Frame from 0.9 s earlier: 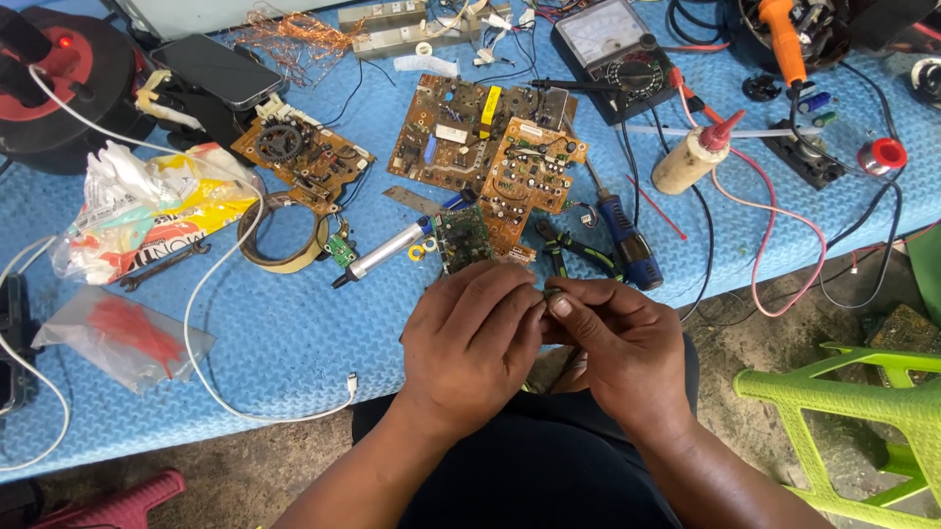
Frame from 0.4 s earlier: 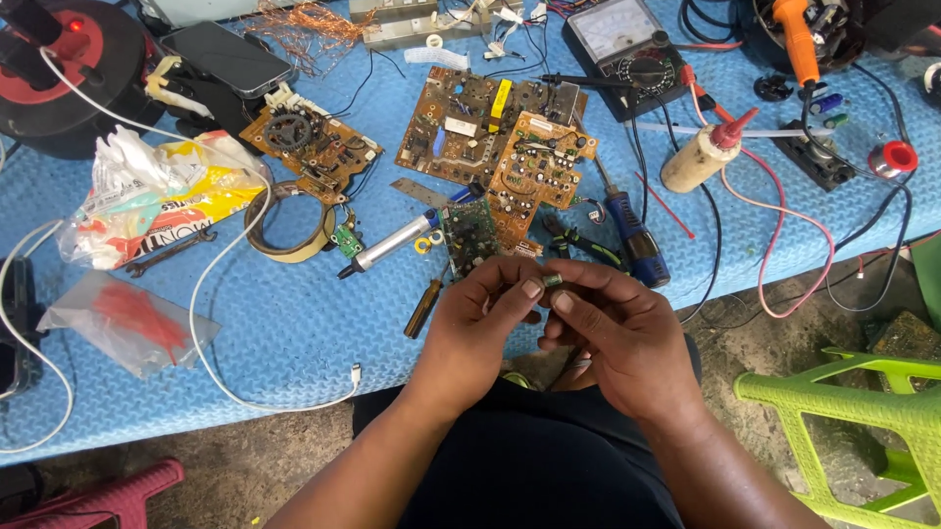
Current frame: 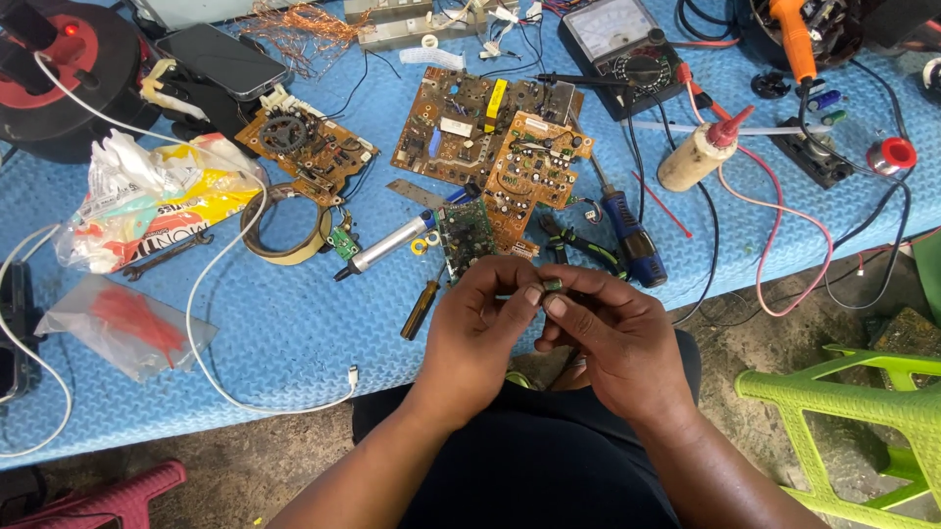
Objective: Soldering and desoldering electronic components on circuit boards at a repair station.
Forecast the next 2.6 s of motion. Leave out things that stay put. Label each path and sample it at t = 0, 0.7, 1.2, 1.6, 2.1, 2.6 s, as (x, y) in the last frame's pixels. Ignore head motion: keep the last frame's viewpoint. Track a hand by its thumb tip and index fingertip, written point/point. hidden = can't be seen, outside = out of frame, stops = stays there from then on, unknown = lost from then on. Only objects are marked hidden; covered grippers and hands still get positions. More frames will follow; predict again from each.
left hand: (524, 290)/(538, 294) (548, 307)/(545, 292) (537, 300)/(536, 279) stops
right hand: (557, 302)/(546, 273) (568, 301)/(557, 290) (561, 305)/(552, 281) (562, 305)/(559, 274) stops

